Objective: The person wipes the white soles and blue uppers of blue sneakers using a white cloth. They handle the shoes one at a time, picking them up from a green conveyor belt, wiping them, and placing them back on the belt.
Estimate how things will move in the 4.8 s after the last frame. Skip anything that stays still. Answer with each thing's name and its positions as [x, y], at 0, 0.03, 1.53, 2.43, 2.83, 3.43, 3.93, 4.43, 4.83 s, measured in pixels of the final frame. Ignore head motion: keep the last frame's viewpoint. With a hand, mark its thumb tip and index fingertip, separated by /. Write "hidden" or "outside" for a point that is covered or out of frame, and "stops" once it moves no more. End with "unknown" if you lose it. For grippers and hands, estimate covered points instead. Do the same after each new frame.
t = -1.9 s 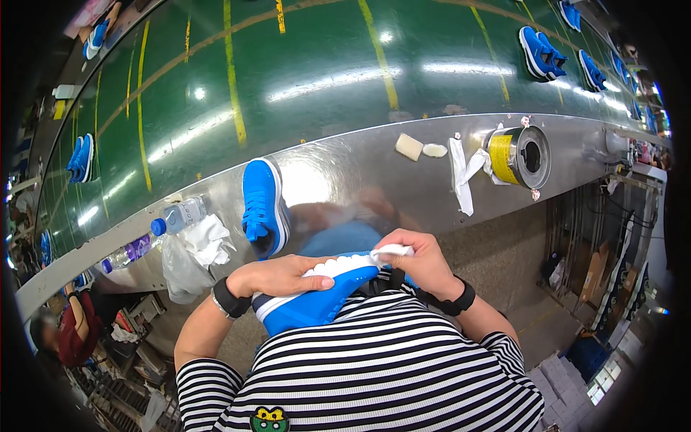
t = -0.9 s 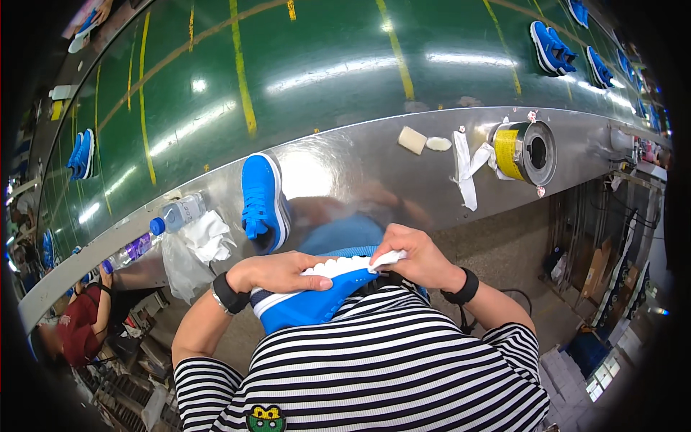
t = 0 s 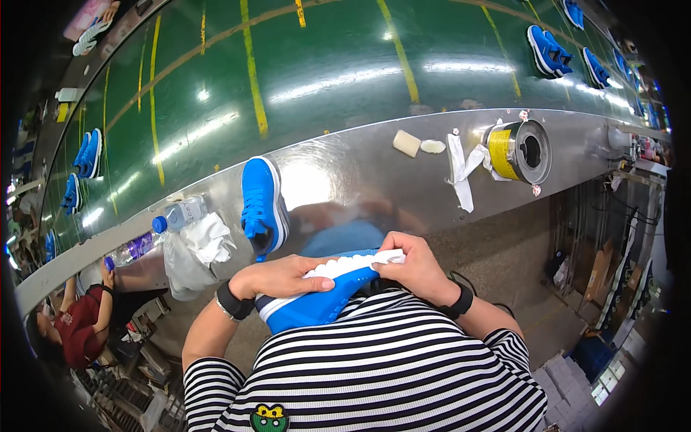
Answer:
blue sneaker with white sole: [320, 293] [320, 293] [367, 188] stops
blue sneaker with white sole: [262, 205] [262, 205] [262, 205] [288, 245] [290, 248] [289, 250] [260, 210] [278, 221] [290, 229]
small white cloth: [390, 257] [387, 257] [402, 209] [290, 201] [288, 198] [285, 213] [304, 187] [286, 173] [297, 171]
left hand: [335, 286]/[342, 263] [335, 286]/[343, 263] [346, 189]/[346, 181] [282, 246]/[273, 226] [288, 252]/[276, 230] [286, 251]/[274, 232] [282, 233]/[245, 214] [309, 248]/[280, 216] [283, 244]/[282, 216]
right hand: [372, 267]/[381, 263] [371, 267]/[379, 262] [399, 206]/[395, 198] [292, 205]/[287, 201] [291, 199]/[289, 197] [290, 213]/[286, 212] [295, 195]/[297, 188] [283, 174]/[281, 169] [294, 174]/[294, 169]

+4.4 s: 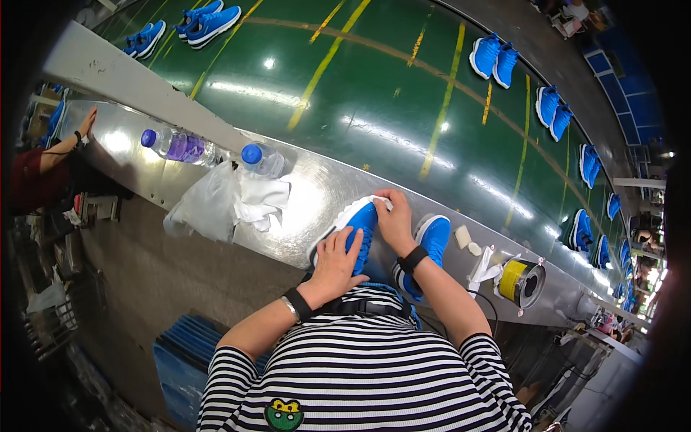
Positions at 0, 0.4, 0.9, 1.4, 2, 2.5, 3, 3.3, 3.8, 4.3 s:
blue sneaker with white sole: [350, 234] [354, 247] [361, 260] [361, 228] [362, 210] [368, 218] [380, 225] [377, 228] [370, 225] [363, 219]
small white cloth: [383, 202] [388, 206] [383, 224] [412, 245] [445, 268] [453, 265] stops
left hand: [358, 272]/[359, 232] [345, 256]/[346, 230] [345, 239]/[352, 236] [338, 215]/[354, 220] [345, 206]/[375, 220] [364, 240]/[355, 216] [367, 245]/[374, 241] [363, 248]/[371, 244] [361, 253]/[366, 236] [348, 243]/[355, 204]
right hand: [379, 201]/[380, 196] [383, 206]/[385, 203] [380, 225]/[379, 223] [401, 246]/[399, 243] [440, 269]/[442, 265] [428, 285]/[444, 266] [429, 270]/[427, 261] [429, 269]/[425, 259] [425, 270]/[428, 249] [420, 276]/[452, 244]

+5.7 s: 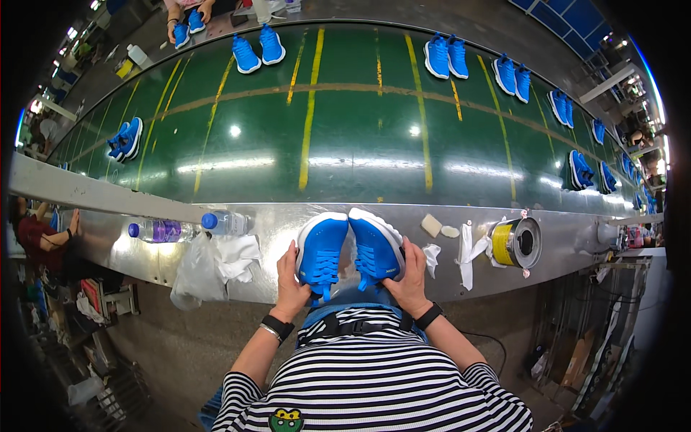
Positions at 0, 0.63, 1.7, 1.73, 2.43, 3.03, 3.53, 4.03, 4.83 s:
blue sneaker with white sole: [321, 251] [334, 245] [324, 276] [324, 277] [328, 284] [328, 283] [327, 288] [323, 268] [321, 247]
small white cloth: [431, 257] [431, 257] [422, 257] [415, 255] [314, 246] [312, 243] [307, 278] [325, 270] [377, 220]
left hand: [314, 276]/[294, 241] [332, 276]/[313, 241] [316, 274]/[309, 265] [316, 275]/[309, 266] [322, 281]/[312, 268] [321, 282]/[312, 269] [322, 285]/[312, 272] [312, 274]/[307, 261] [377, 288]/[365, 288]
right hand: [387, 277]/[406, 239] [369, 274]/[387, 234] [418, 252]/[419, 247] [412, 248]/[412, 244] [319, 243]/[318, 243] [318, 242]/[317, 244] [310, 263]/[305, 262] [332, 266]/[329, 264] [384, 230]/[381, 228]

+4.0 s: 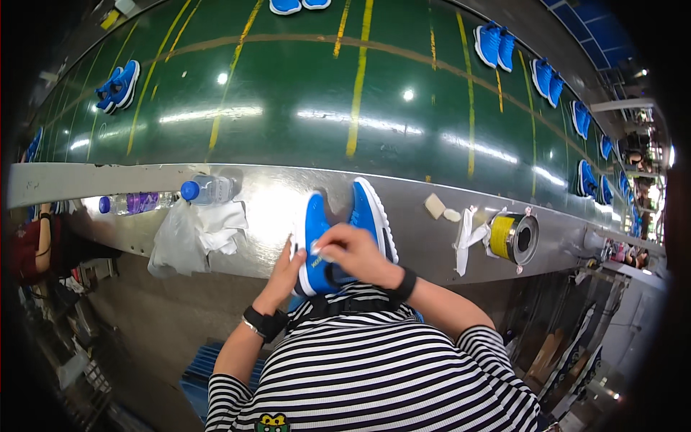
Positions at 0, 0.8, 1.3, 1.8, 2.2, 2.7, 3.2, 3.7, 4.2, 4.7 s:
blue sneaker with white sole: [371, 218] [366, 226] [366, 224] [355, 243] [365, 240] [376, 226] [373, 215] [374, 203] [372, 216] [373, 209]
blue sneaker with white sole: [315, 244] [317, 224] [317, 224] [317, 224] [317, 224] [317, 224] [315, 226] [315, 211] [318, 205] [335, 198]
small white cloth: [322, 252] [383, 199] [404, 278] [422, 242] [346, 257] [424, 219] [428, 232] stops
left hand: [303, 250]/[296, 232] [370, 266]/[357, 264] [365, 257]/[363, 253] [326, 256]/[341, 246] [331, 263]/[340, 250] [383, 258]/[376, 252] [316, 246]/[279, 219] [289, 208]/[308, 208] [301, 223]/[311, 209] [326, 233]/[316, 203]
right hand: [328, 247]/[325, 244] [387, 210]/[385, 208] [406, 274]/[404, 273] [417, 231]/[416, 225] [353, 263]/[344, 257] [428, 222]/[424, 215] [382, 244]/[398, 216] [388, 224]/[386, 209] [377, 242]/[383, 222] [337, 263]/[341, 240]

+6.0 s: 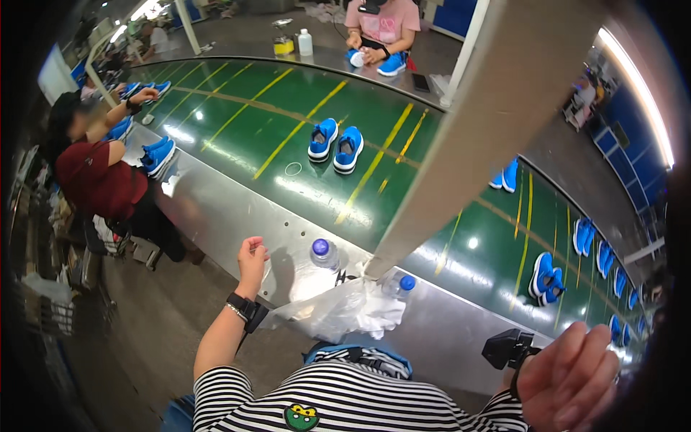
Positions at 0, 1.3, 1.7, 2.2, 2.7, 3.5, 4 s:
blue sneaker with white sole: [322, 140] [293, 157] [227, 288] [449, 325] [446, 327] [426, 327] [435, 330]
blue sneaker with white sole: [348, 149] [316, 158] [255, 290] [465, 334] [461, 334] [456, 335] [459, 342]
left hand: [261, 245]/[261, 238] [310, 179]/[307, 163] [239, 292]/[230, 282] [447, 369]/[442, 350] [427, 364]/[432, 352] [412, 337]/[413, 327] [418, 341]/[419, 333]
right hand: outside [389, 215]/[434, 159] [548, 426]/[569, 388] unknown

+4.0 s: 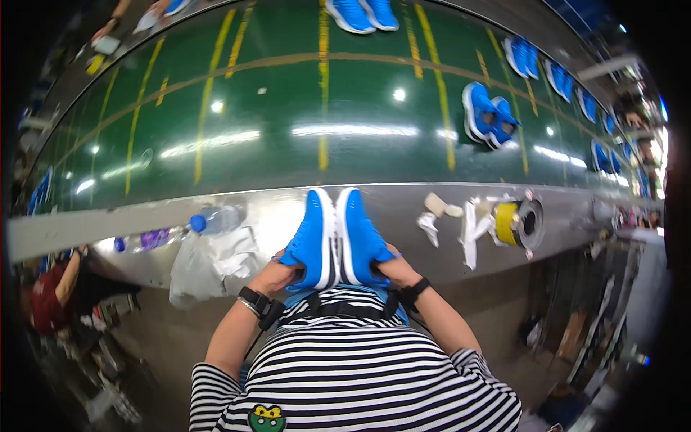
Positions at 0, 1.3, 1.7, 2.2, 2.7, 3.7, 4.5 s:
small white cloth: [428, 227] [329, 222] [322, 211] [322, 213] [335, 206] [327, 225] [334, 237]
blue sneaker with white sole: [312, 241] [289, 241] stops
blue sneaker with white sole: [362, 239] [376, 234] stops
left hand: [304, 260]/[308, 246] [321, 245]/[300, 219] [324, 249]/[303, 225] stops
right hand: [368, 257]/[364, 244] [330, 225]/[330, 219] [323, 214]/[326, 213] [325, 218]/[329, 217] [330, 208]/[332, 208] [326, 223]/[328, 221] [335, 233]/[334, 233]

